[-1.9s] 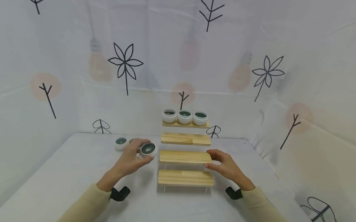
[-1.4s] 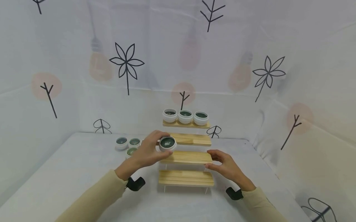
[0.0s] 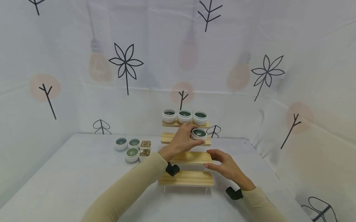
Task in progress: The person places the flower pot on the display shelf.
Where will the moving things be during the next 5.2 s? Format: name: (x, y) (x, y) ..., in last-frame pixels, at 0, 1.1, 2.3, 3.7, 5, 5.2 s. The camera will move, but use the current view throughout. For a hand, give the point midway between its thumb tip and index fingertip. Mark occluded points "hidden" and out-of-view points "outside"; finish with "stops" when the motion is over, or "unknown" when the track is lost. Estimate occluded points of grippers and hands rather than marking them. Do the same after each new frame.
left hand: (206, 135) (208, 135) (181, 144) (145, 148) (139, 153) (138, 153)

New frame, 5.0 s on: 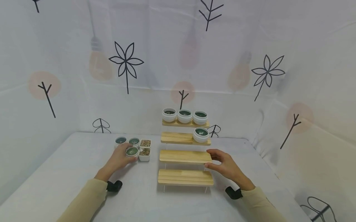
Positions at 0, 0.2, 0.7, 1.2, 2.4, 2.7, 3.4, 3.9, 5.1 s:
round white pot with light green inside: (132, 153) (131, 153) (132, 153) (131, 151) (141, 146) (144, 143) (162, 135) (178, 133) (186, 132)
left hand: (138, 152) (138, 152) (139, 152) (137, 151) (149, 146) (152, 142) (170, 135) (186, 133) (193, 132)

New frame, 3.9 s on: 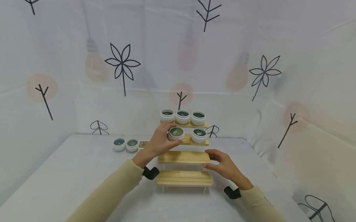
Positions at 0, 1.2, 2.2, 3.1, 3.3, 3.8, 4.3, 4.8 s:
round white pot with light green inside: (176, 134) (184, 133) stops
left hand: (184, 134) (191, 133) (185, 135) (161, 142) (157, 144) (153, 149) (151, 152) (150, 153)

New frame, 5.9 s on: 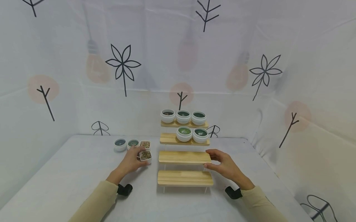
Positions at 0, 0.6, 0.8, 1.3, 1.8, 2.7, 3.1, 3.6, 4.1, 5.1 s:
square white pot with pebbles: (145, 157) (146, 157) (145, 156) (144, 151) (146, 147) (157, 134) (165, 133) (168, 132) stops
left hand: (152, 158) (152, 158) (151, 157) (151, 152) (151, 147) (162, 134) (171, 132) (173, 132) (174, 131) (168, 134)

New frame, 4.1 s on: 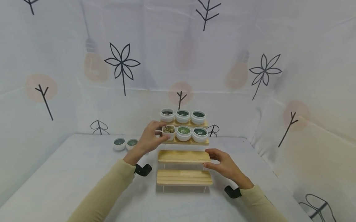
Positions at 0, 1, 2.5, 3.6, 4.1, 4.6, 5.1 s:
left hand: (173, 131) (167, 134) (142, 144) (128, 141) stops

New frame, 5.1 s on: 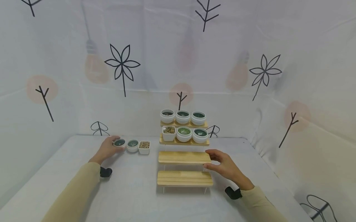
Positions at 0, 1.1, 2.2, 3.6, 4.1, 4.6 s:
round white pot with dark teal inside: (119, 144) (117, 147) (137, 150) (172, 153) (187, 152) (196, 152)
left hand: (126, 143) (124, 145) (144, 150) (180, 153) (194, 152) (203, 153)

